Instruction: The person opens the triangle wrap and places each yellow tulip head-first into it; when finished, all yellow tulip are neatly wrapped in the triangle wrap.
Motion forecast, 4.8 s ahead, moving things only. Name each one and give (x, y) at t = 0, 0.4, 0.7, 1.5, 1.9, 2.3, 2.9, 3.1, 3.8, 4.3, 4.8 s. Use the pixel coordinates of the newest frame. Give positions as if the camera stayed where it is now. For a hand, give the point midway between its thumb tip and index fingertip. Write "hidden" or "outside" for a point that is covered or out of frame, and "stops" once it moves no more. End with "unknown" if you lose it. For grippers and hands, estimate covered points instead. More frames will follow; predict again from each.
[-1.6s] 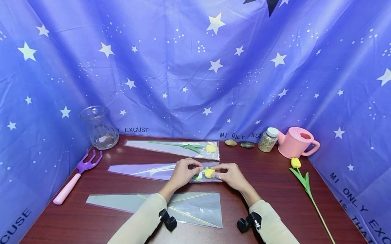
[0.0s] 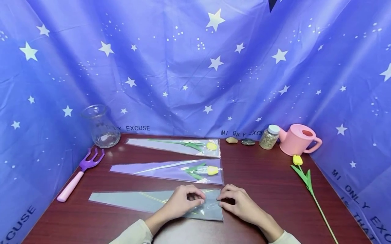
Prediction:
yellow tulip with green stem: (311, 190) (311, 190) (311, 190) (311, 190) (311, 190) (311, 190) (311, 190) (310, 191) (309, 189) (298, 175) (293, 169)
right hand: (220, 204) (220, 202) (220, 200) (269, 175) (317, 184) (322, 196) (320, 201) (319, 200) (319, 198) (304, 185) (295, 173)

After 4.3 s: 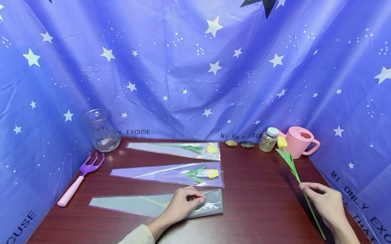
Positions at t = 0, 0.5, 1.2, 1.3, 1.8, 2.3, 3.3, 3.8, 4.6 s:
yellow tulip with green stem: (297, 176) (292, 170) (272, 175) (271, 175) (262, 177) (253, 183) (234, 191) (230, 193) (229, 201)
right hand: (304, 187) (294, 174) (269, 181) (267, 181) (258, 183) (251, 188) (228, 196) (223, 199) (242, 184)

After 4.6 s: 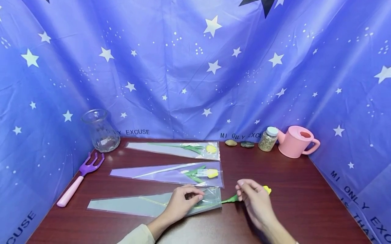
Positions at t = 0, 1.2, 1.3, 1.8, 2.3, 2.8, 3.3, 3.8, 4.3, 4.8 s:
yellow tulip with green stem: (229, 201) (229, 200) (229, 200) (230, 201) (231, 200) (230, 200) (231, 198) (227, 199) (208, 201) (201, 202)
right hand: (241, 184) (260, 185) (259, 186) (260, 191) (260, 191) (259, 193) (258, 195) (253, 198) (233, 201) (223, 202)

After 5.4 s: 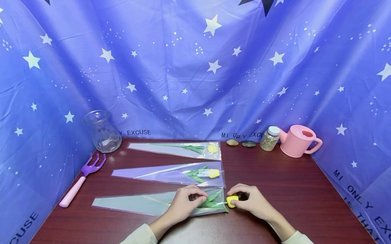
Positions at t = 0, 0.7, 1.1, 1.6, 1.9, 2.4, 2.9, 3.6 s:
yellow tulip with green stem: (202, 204) (201, 204) (198, 203) (196, 203) (197, 202) (195, 202) (199, 199) (189, 201)
right hand: (232, 200) (236, 202) (229, 201) (225, 201) (225, 199) (223, 200) (229, 195) (219, 199)

